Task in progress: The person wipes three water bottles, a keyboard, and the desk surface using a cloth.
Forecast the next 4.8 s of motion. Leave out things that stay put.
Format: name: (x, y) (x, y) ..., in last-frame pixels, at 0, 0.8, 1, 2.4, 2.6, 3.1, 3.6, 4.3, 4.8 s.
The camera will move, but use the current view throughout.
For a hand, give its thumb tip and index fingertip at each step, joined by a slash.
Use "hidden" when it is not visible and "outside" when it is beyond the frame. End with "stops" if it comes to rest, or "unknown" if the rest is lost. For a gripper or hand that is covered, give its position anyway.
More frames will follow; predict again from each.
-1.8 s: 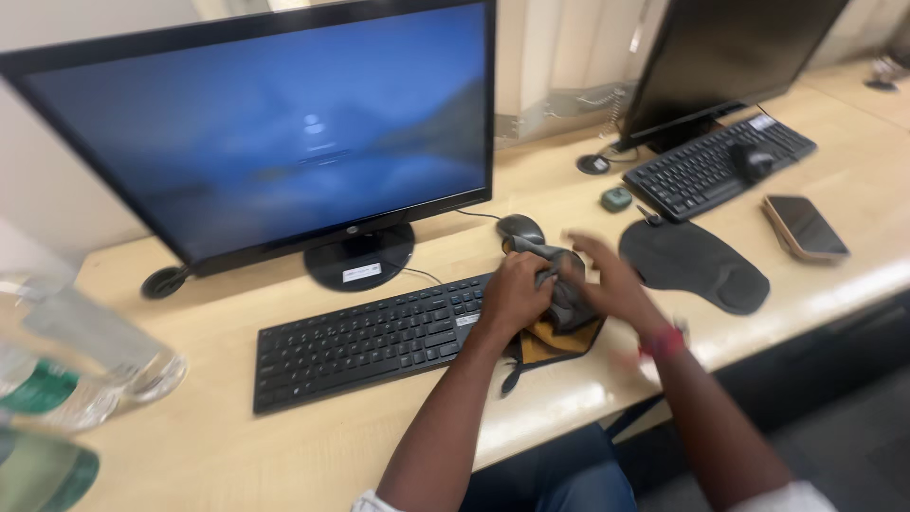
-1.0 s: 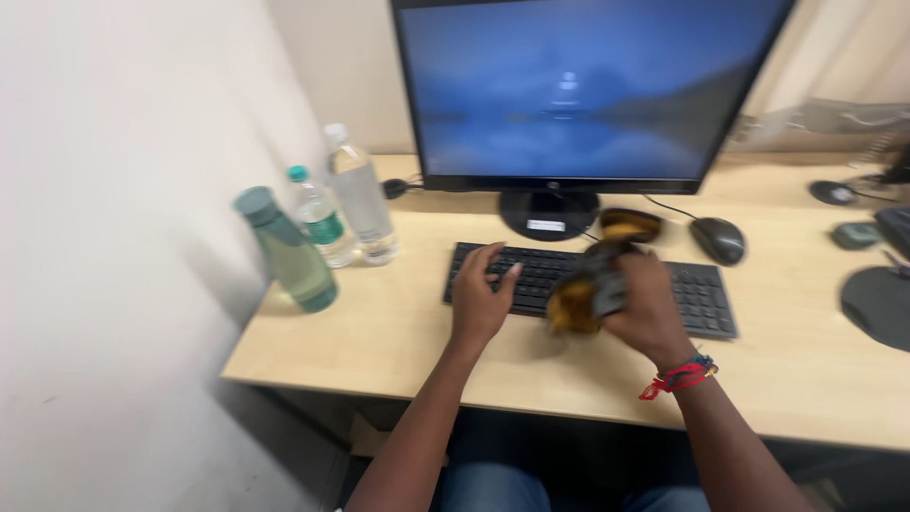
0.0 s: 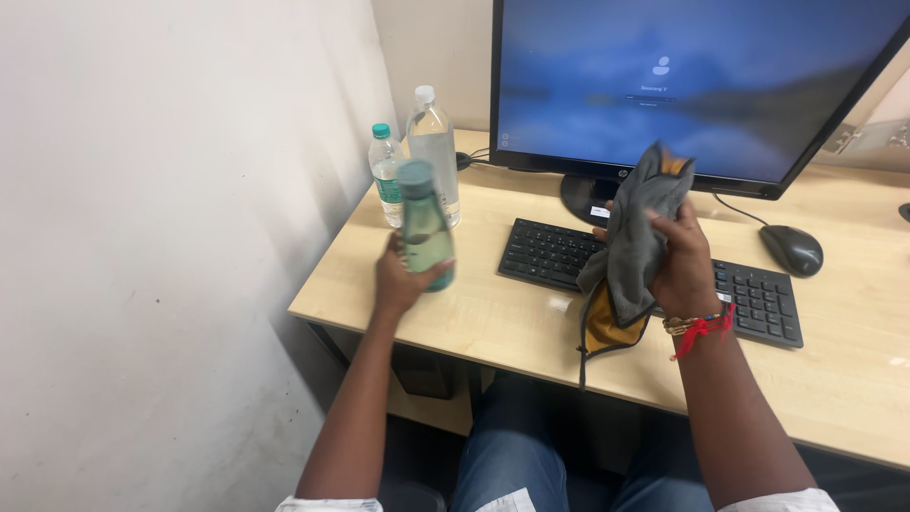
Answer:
gray and orange cloth: (633, 249) (505, 254) (505, 267) (525, 267) (503, 256) (502, 281) (525, 269) (533, 308) (512, 304)
green translucent water bottle: (425, 230) (465, 232) (463, 232) (480, 216) (473, 215) (474, 220) (444, 219) (441, 223) (472, 225)
left hand: (448, 261)/(417, 232) (501, 257)/(464, 221) (496, 255)/(460, 220) (485, 240)/(452, 193) (464, 191)/(451, 157) (486, 181)/(479, 146) (432, 165)/(409, 141) (428, 167)/(393, 148) (497, 176)/(465, 163)
right hand: (653, 214)/(641, 193) (437, 178)/(465, 163) (446, 174)/(474, 156) (539, 206)/(546, 222) (514, 174)/(538, 141) (489, 240)/(500, 228) (571, 187)/(543, 189) (524, 290)/(499, 283) (473, 232)/(493, 183)

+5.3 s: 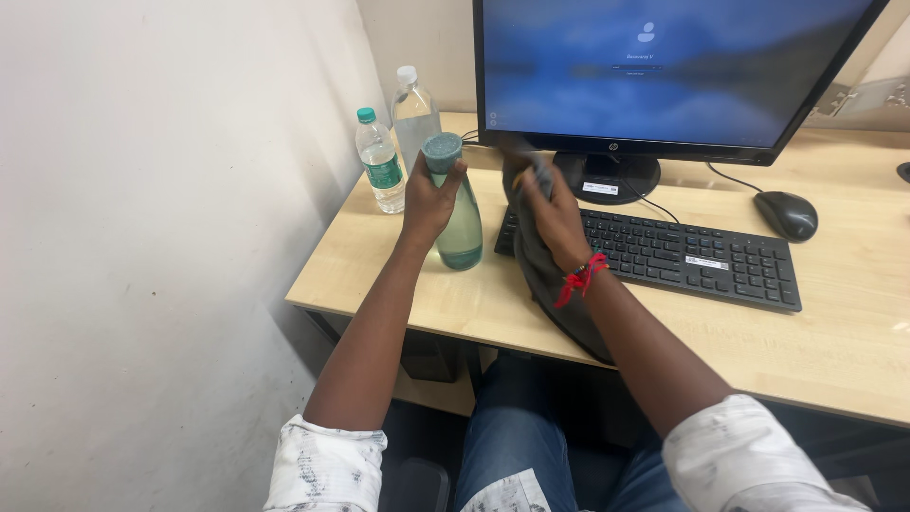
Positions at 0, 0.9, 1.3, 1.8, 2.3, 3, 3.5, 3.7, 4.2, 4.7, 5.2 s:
gray and orange cloth: (540, 263) (493, 291) (532, 283) (465, 236) (451, 242) (443, 244) (468, 239) (466, 239) (459, 258) (477, 231) (483, 232)
green translucent water bottle: (454, 208) (427, 222) (432, 205) (434, 202) (424, 209) (422, 212) (443, 219) (441, 217) (438, 200) (438, 204) (448, 207)
left hand: (468, 161)/(449, 154) (407, 148)/(408, 166) (439, 168)/(427, 157) (391, 190)/(428, 174) (442, 215)/(424, 179) (440, 217)/(423, 183) (443, 214)/(433, 185) (448, 216)/(435, 186) (452, 214)/(430, 183) (470, 216)/(431, 186) (482, 218)/(443, 188)
right hand: (511, 189)/(510, 172) (459, 219)/(466, 187) (466, 264)/(463, 252) (438, 156)/(445, 122) (403, 163)/(402, 139) (411, 169)/(422, 125) (442, 183)/(423, 161) (429, 187)/(417, 162) (448, 193)/(455, 162) (413, 156)/(411, 144) (436, 167)/(442, 144)

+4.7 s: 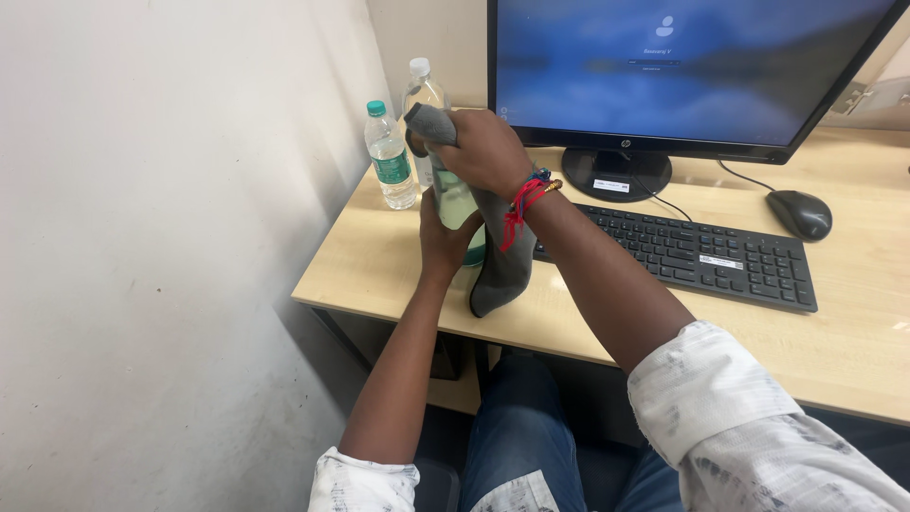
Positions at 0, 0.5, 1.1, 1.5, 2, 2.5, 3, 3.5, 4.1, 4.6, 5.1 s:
gray and orange cloth: (496, 228) (504, 229) (510, 264) (487, 230) (497, 240) (475, 224) (528, 250) (544, 285) (478, 233) (524, 268) (524, 269)
green translucent water bottle: (455, 199) (465, 203) (464, 192) (459, 219) (468, 194) (465, 179) (465, 196) (461, 195) (448, 202) (411, 204) (318, 204)
left hand: (487, 212)/(448, 181) (499, 215)/(460, 183) (481, 234)/(439, 182) (491, 240)/(451, 184) (497, 241)/(452, 196) (459, 132)/(461, 104) (489, 142)/(454, 120) (489, 140)/(438, 131) (448, 160)/(437, 110) (428, 183)/(400, 159) (330, 177)/(303, 166)
right hand: (434, 149)/(432, 138) (458, 161)/(465, 138) (489, 183)/(496, 208) (437, 148)/(441, 127) (496, 186)/(492, 171) (469, 173)/(499, 126) (489, 227)/(498, 228) (481, 270)/(490, 248) (479, 166)/(460, 158) (462, 222)/(473, 235) (456, 222)/(470, 238)

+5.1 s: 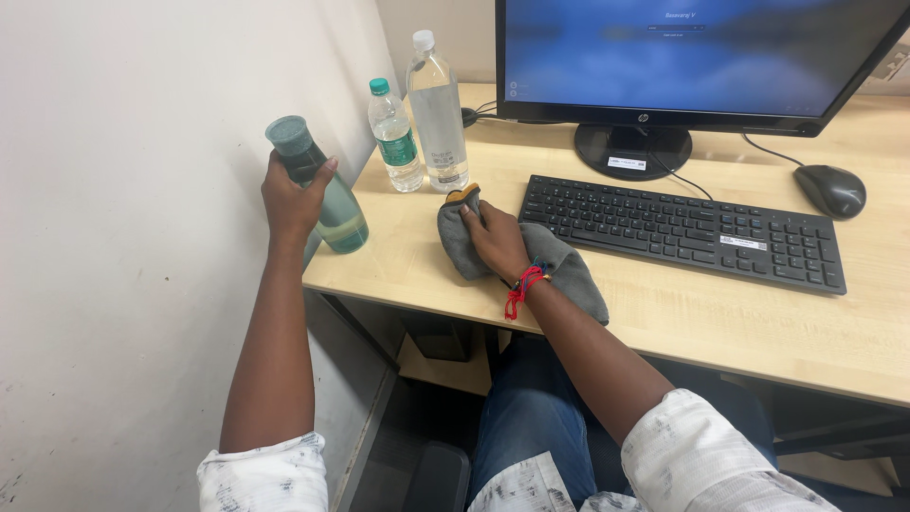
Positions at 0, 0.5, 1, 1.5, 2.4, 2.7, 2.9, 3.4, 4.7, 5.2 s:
gray and orange cloth: (533, 256) (528, 258) (526, 266) (525, 241) (485, 223) (480, 222) (467, 219) (500, 243) (507, 238) (519, 253)
small clear bottle with teal cap and label: (394, 139) (394, 139) (391, 140) (435, 181) (449, 215) (447, 219) (446, 222) (464, 199) (440, 193) (438, 188)
left hand: (334, 163)/(307, 152) (417, 182)/(365, 147) (410, 148)/(368, 122) (454, 193)/(394, 147) (479, 223)/(441, 183) (476, 221)/(439, 184) (476, 223)/(441, 181) (481, 224)/(426, 173) (441, 156)/(413, 128) (431, 152)/(410, 113)
right hand: (463, 208)/(478, 224) (462, 215)/(476, 228) (456, 228)/(464, 226) (533, 199)/(524, 192) (432, 155)/(429, 142) (435, 149)/(444, 128) (464, 142)/(464, 124) (523, 165)/(495, 175) (520, 171)/(510, 162) (462, 249)/(463, 223)

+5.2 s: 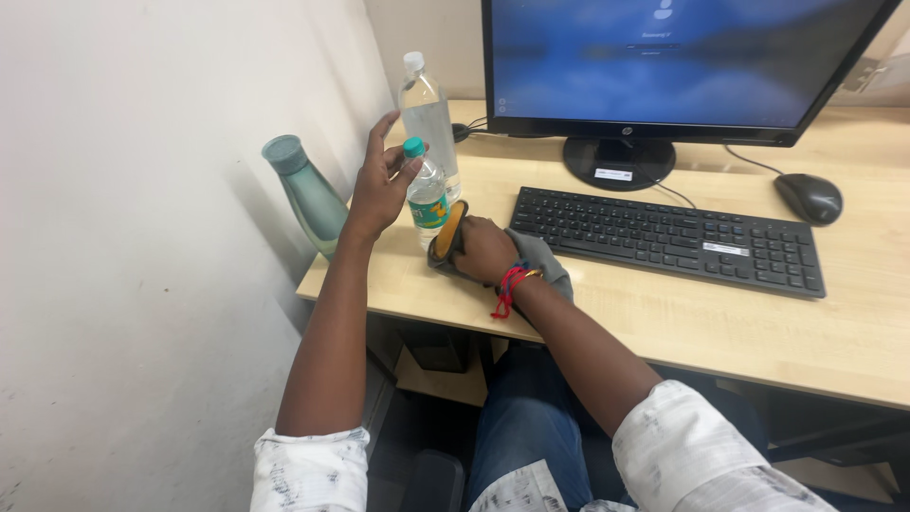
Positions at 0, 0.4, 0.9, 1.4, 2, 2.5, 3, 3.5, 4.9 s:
gray and orange cloth: (512, 259) (531, 265) (498, 263) (504, 263) (486, 263) (493, 275) (487, 285) (477, 289) (479, 306)
small clear bottle with teal cap and label: (425, 198) (428, 200) (421, 198) (406, 199) (409, 203) (413, 195) (415, 202) (416, 191) (364, 146)
left hand: (422, 162)/(402, 123) (422, 161)/(406, 124) (408, 160)/(403, 134) (410, 154)/(395, 145) (350, 177)/(364, 172) (365, 157)/(360, 147) (385, 160)/(378, 130) (381, 152)/(365, 138) (460, 133)/(382, 114)
right hand: (456, 255)/(456, 230) (495, 201)/(501, 157) (454, 221)/(454, 190) (455, 251)/(450, 217) (473, 216)/(475, 196) (470, 226)/(478, 234) (443, 243)/(442, 189) (435, 250)/(454, 198) (459, 260)/(459, 233)

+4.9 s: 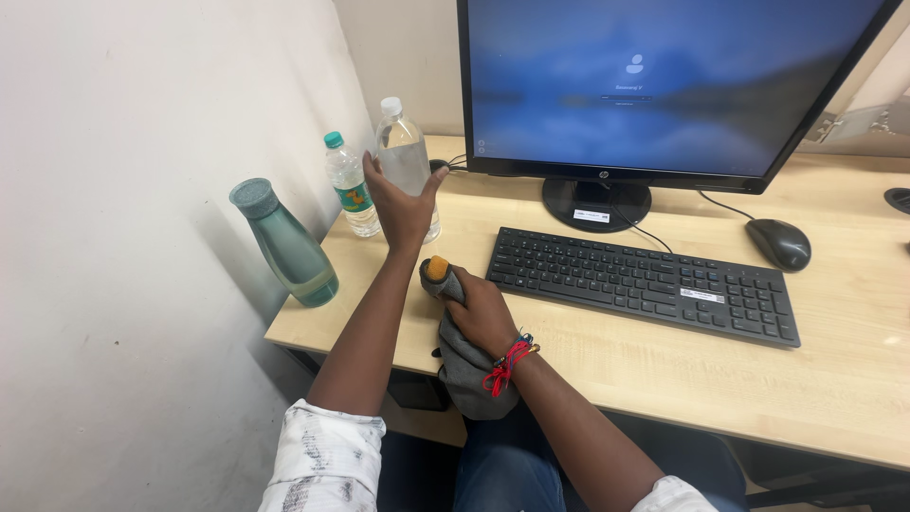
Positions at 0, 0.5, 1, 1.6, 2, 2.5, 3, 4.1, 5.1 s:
gray and orange cloth: (464, 344) (476, 321) (434, 250) (435, 252) (455, 265) (456, 240) (457, 270) (451, 258) (417, 246)
tall clear bottle with white cap: (405, 168) (411, 190) (415, 198) (419, 206) (422, 212) (418, 219) (427, 203) (419, 213) (404, 168)
left hand: (443, 170)/(365, 151) (441, 209)/(368, 179) (445, 234)/(389, 195) (439, 236)/(391, 198) (443, 232)/(389, 201) (454, 239)/(394, 199) (390, 203)/(375, 160) (426, 124)/(423, 123) (422, 130)/(409, 134)
right hand: (443, 297)/(443, 270) (477, 260)/(483, 244) (378, 168)/(405, 117) (398, 165)/(409, 134) (473, 216)/(447, 178) (405, 174)/(383, 146) (455, 199)/(457, 197) (414, 205)/(447, 146) (408, 228)/(423, 176)

